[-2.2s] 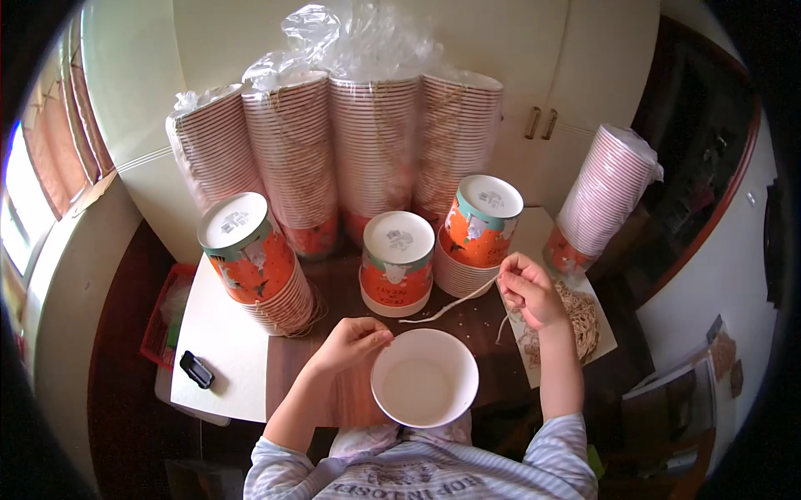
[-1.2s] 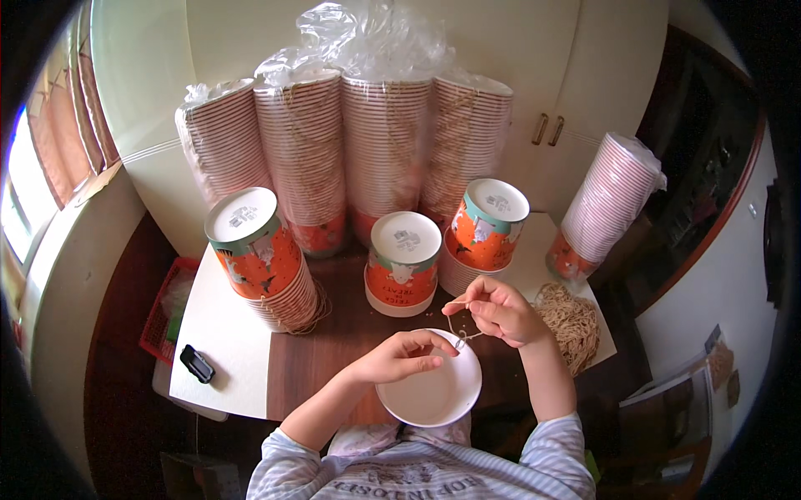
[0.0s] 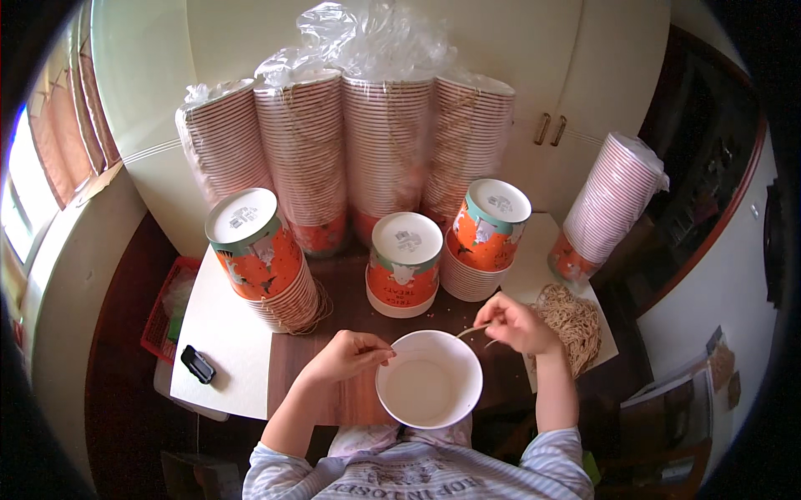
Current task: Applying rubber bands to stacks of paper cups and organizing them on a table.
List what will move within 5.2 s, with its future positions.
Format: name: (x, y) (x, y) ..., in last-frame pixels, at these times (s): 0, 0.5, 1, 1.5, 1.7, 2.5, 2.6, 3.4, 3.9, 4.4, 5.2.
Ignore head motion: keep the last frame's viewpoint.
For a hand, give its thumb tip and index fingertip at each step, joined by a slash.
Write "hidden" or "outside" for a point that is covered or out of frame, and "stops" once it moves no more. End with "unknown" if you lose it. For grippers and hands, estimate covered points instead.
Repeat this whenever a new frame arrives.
paper bucket with white interior: (429, 379) (427, 382) (427, 381) (426, 381) (427, 382) (428, 383) (428, 383) (429, 382) (439, 357) stops
piece of tan twine: (479, 329) (414, 350) (414, 352) (415, 353) (414, 353) (426, 345) (426, 345) (425, 344) (406, 366) (434, 351) (428, 362)
left hand: (386, 355)/(391, 355) (390, 359)/(388, 353) (389, 363)/(386, 357) (385, 363)/(383, 358) (384, 362)/(383, 357) (378, 355)/(385, 349) (379, 355)/(385, 349) (381, 359)/(385, 350) (351, 373)/(355, 372) (400, 366)/(404, 359) (388, 359)/(389, 357)
right hand: (483, 330)/(481, 320) (400, 361)/(394, 344) (402, 354)/(403, 347) (400, 360)/(399, 352) (399, 358)/(398, 352) (398, 353)/(395, 350) (398, 352)/(396, 350) (395, 354)/(395, 352) (420, 365)/(421, 360) (419, 363)/(411, 352) (409, 381)/(410, 380)

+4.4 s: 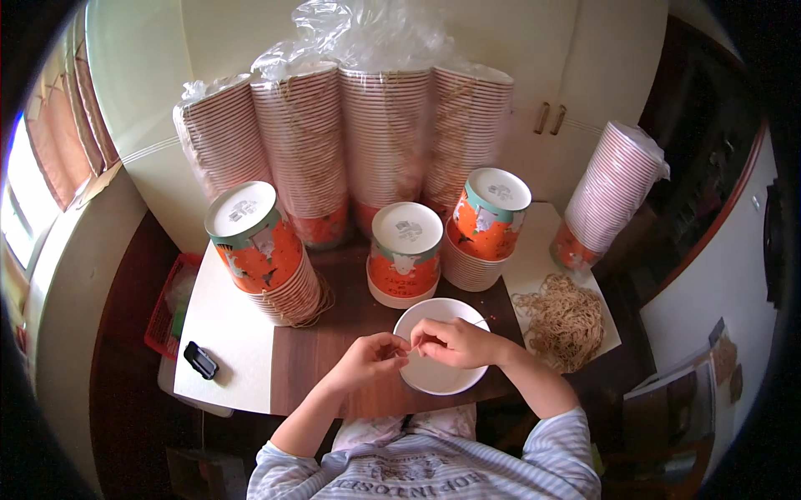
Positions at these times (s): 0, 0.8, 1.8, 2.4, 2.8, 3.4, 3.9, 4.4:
piece of tan twine: (438, 340) (431, 351) (424, 352) stops
left hand: (403, 356)/(407, 349) (392, 349)/(393, 347) (385, 370)/(386, 361) (383, 364)/(384, 357) (392, 361)/(390, 353) stops
right hand: (422, 352)/(415, 342) (413, 371)/(414, 370) (406, 355)/(410, 352) stops

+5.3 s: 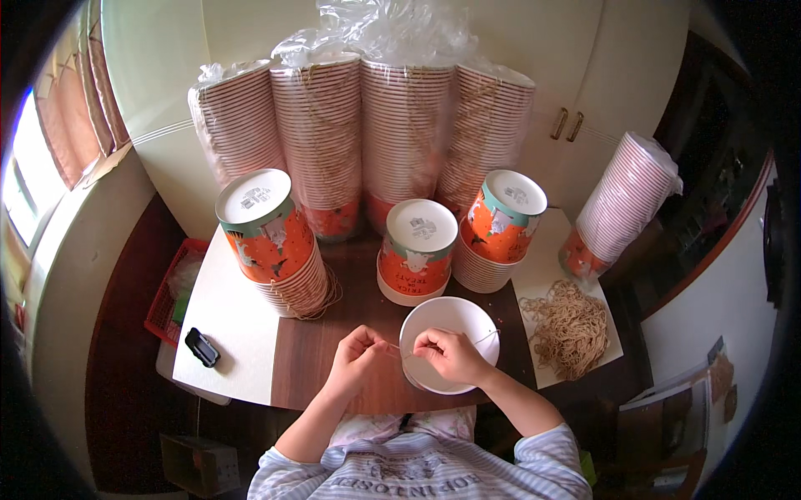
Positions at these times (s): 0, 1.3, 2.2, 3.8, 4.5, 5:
piece of tan twine: (419, 350) (393, 381) (399, 390) (407, 402) (410, 402) (421, 400)
left hand: (383, 342)/(383, 346) (372, 376)/(372, 373) (395, 402)/(396, 403) (420, 386)/(418, 385) (422, 380)/(420, 378) (397, 356)/(409, 343)
right hand: (417, 351)/(420, 349) (394, 412)/(392, 405) (390, 422)/(389, 420) (398, 438)/(402, 437) (403, 433)/(405, 431) (431, 449)/(436, 445)

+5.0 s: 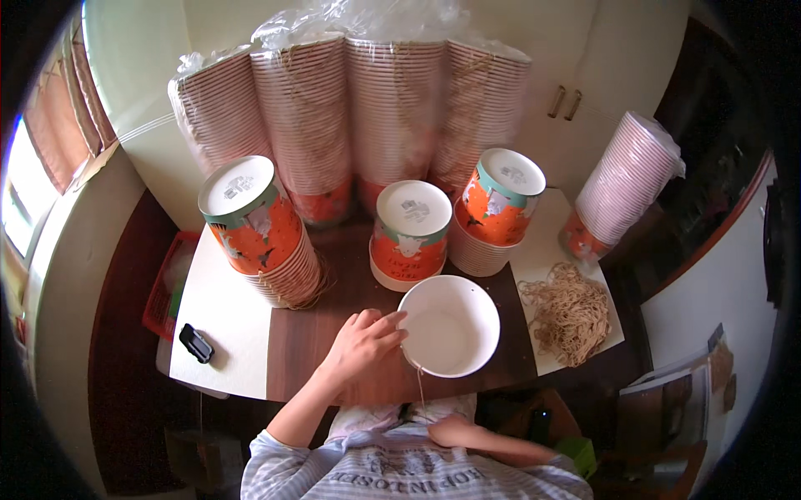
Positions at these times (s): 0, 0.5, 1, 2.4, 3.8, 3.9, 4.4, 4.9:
paper bucket with white interior: (448, 326) (422, 322) (421, 324) (419, 318) (419, 321) (419, 320) (447, 330) (448, 332)
piece of tan twine: (421, 387) (465, 369) (442, 371) (407, 278) (399, 284) (399, 284) (424, 305) (442, 308)
left hand: (392, 345)/(405, 332) (436, 381)/(439, 373) (430, 386)/(442, 379) (378, 289)/(376, 285) (373, 294)/(380, 286) (373, 294)/(379, 287) (378, 349)/(383, 343) (389, 322)/(397, 315)
right hand: (431, 437)/(437, 433) (490, 390)/(474, 417) unknown

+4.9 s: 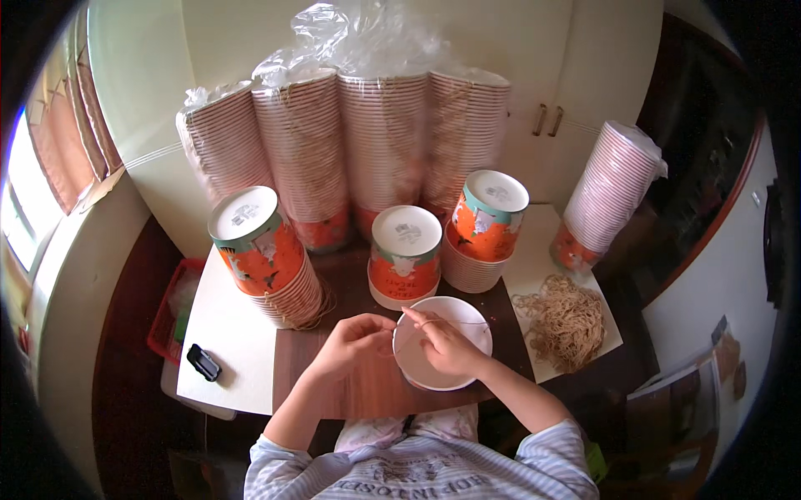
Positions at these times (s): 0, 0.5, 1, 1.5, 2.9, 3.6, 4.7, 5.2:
piece of tan twine: (436, 321) (439, 327) (427, 333) (429, 336) (424, 345) stops
left hand: (386, 336)/(393, 329) (405, 344)/(407, 341) (391, 341)/(391, 340) (390, 348)/(390, 340) (388, 365)/(397, 366) (385, 343)/(387, 341) (386, 348)/(391, 350) (388, 350)/(394, 348)
right hand: (423, 341)/(407, 311) (415, 341)/(406, 331) (407, 368)/(410, 367) (396, 353)/(396, 333) (401, 350)/(404, 338) (400, 350)/(403, 338) (400, 355)/(402, 344) (400, 349)/(402, 345)

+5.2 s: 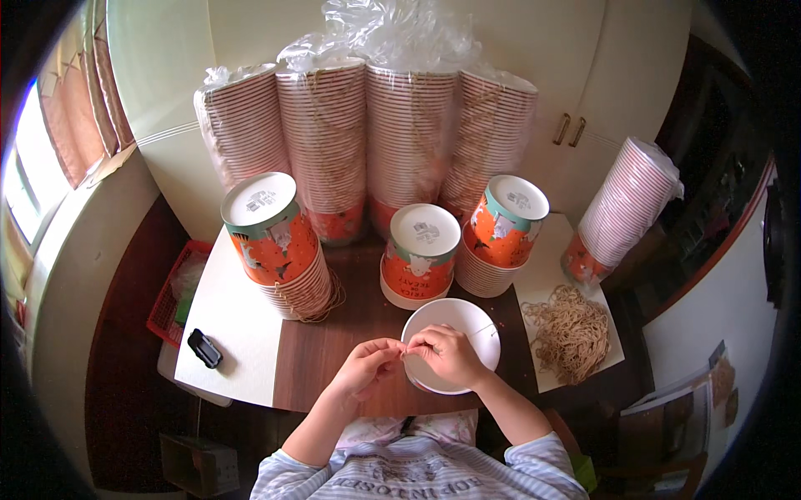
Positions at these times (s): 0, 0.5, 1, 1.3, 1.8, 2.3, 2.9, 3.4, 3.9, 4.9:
paper bucket with white interior: (451, 346) (451, 346) (448, 345) (447, 345) (446, 345) (447, 345) (445, 340) (408, 325) (408, 325) (417, 323)
piece of tan twine: (432, 346) (428, 347) (419, 350) (419, 354) (419, 349) (423, 344) (436, 376) (440, 341) stops
left hand: (398, 349)/(404, 348) (401, 351)/(398, 350) (382, 336)/(382, 340) (388, 335)/(386, 339) (400, 357)/(398, 342) (398, 353)/(395, 348) (393, 369)/(391, 367) (396, 384)/(397, 377) (407, 385)/(412, 385) (403, 368)/(408, 370)
right hand: (411, 349)/(414, 345) (414, 345)/(415, 343) (415, 351)/(418, 349) (412, 357)/(415, 357) (414, 348)/(412, 345) (423, 339)/(431, 327) (397, 403)/(395, 393) (416, 387)/(416, 381) (419, 394)/(420, 395) (414, 401)/(419, 405)

